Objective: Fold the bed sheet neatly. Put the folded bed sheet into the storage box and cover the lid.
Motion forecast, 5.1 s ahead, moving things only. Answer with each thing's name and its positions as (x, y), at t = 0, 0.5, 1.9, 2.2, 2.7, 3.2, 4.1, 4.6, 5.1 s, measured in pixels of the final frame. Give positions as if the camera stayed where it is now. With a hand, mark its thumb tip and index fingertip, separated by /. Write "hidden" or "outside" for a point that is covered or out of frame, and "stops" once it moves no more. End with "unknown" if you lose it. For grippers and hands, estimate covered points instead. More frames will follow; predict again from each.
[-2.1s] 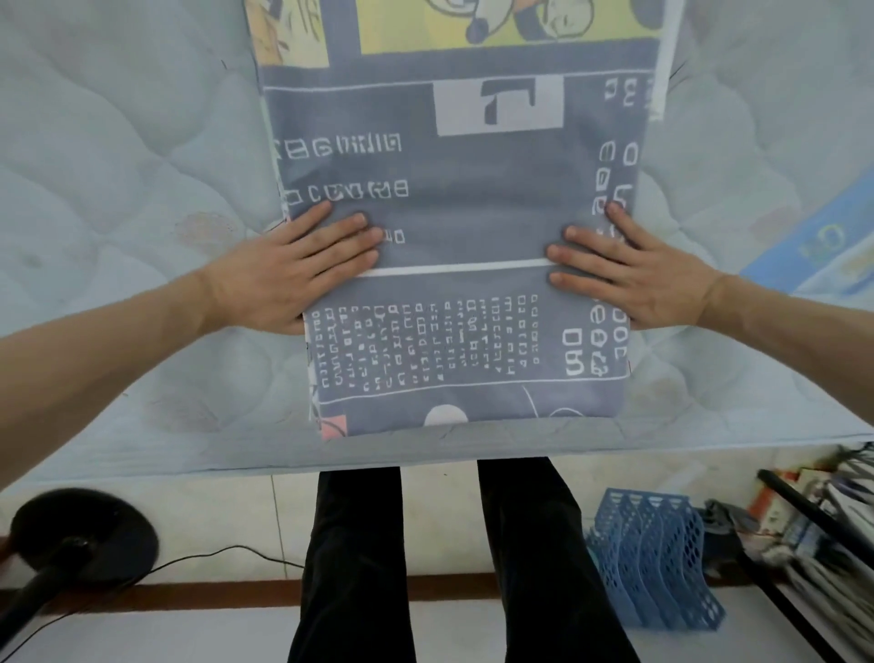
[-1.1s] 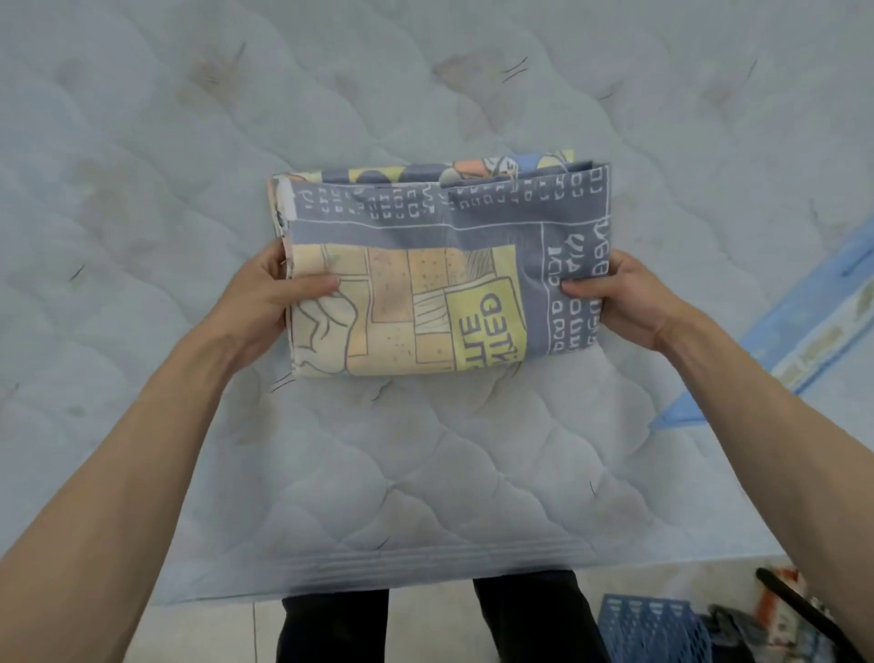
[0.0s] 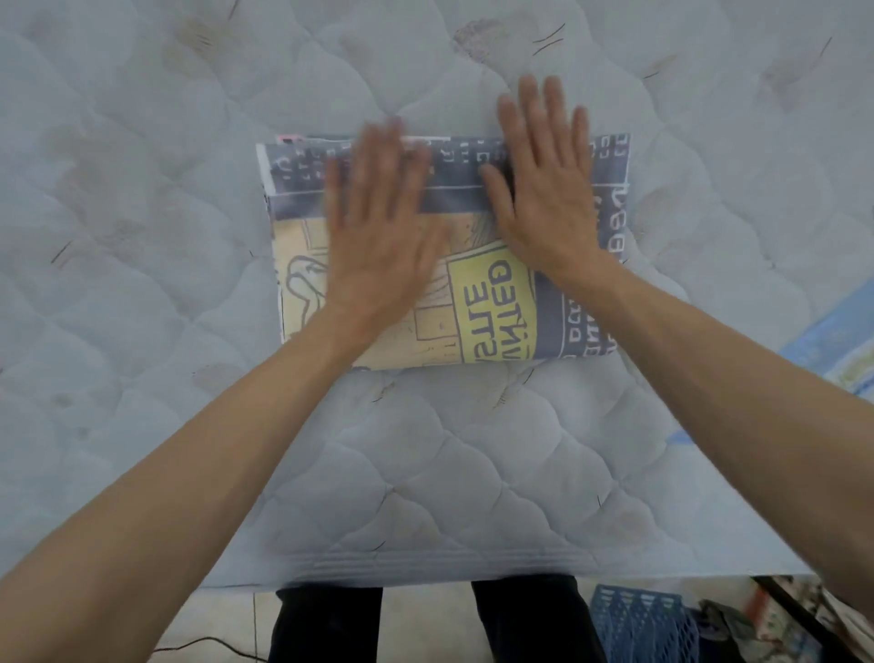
gray and yellow patterned bed sheet: (448, 250) (450, 252) (461, 247) (448, 252) (381, 235) (374, 246) (375, 275) outside outside
left hand: (437, 213)/(408, 144) (404, 284)/(365, 221) (499, 206)/(451, 157) (417, 229)/(408, 183) (433, 278)/(427, 225) (278, 236)/(294, 216) (358, 245)/(350, 262) outside outside
right hand: (490, 165)/(511, 99) (509, 264)/(535, 199) (572, 265)/(574, 230) (529, 257)/(531, 219) (386, 230)/(418, 163) (287, 254)/(332, 178) (415, 270)/(442, 268) outside outside

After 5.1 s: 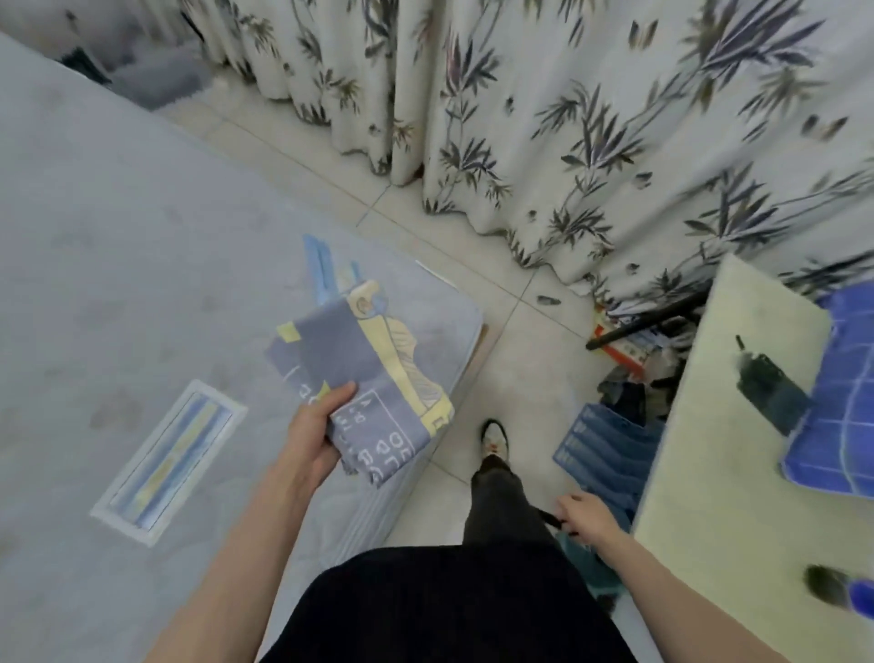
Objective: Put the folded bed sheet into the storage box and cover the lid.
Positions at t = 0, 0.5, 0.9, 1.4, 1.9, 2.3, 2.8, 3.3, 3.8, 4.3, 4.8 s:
gray and yellow patterned bed sheet: (363, 383) (464, 235) (379, 167) (224, 60) outside outside outside (135, 56) (90, 32) stops
clear plastic storage box: (148, 66) (148, 66) (148, 66) (148, 66) (148, 66) (148, 66) (148, 66) (148, 66) (148, 66) (124, 51) (90, 24)
left hand: (360, 389)/(362, 380) (470, 224)/(459, 234) (382, 153)/(381, 167) (217, 31)/(220, 56) outside outside outside (142, 62)/(145, 64) (97, 43)/(86, 46) (84, 69)/(87, 79) outside/(20, 29)
right hand: (565, 507)/(564, 522) (571, 284)/(572, 296) (518, 132)/(521, 147) (365, 23)/(374, 36) outside outside outside (151, 45)/(153, 49) (143, 7)/(145, 0) (145, 6)/(143, 12) outside

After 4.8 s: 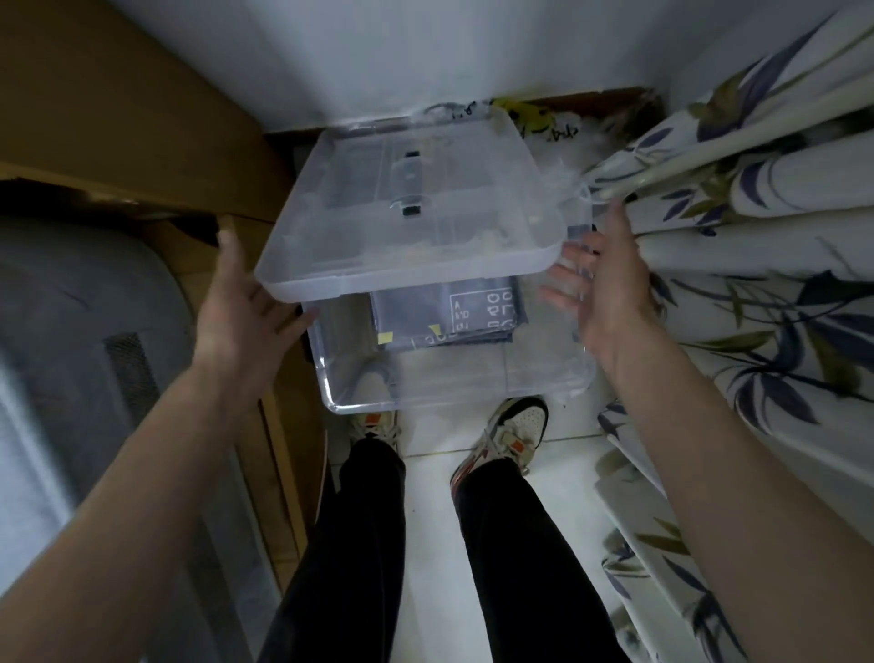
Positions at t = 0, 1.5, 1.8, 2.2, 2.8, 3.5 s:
clear plastic lid with black handle: (412, 205) (474, 323) (438, 313) (447, 308) (449, 305) (475, 303)
left hand: (239, 240)/(284, 256) (246, 324)/(221, 380) (302, 376)/(299, 406) (324, 368)/(317, 359) (333, 313)/(295, 321) (362, 307)/(337, 313)
right hand: (601, 205)/(565, 233) (710, 536)/(746, 324) (618, 323)/(609, 317) (591, 334)/(592, 318) (564, 306)/(590, 269) (594, 320)/(591, 292)

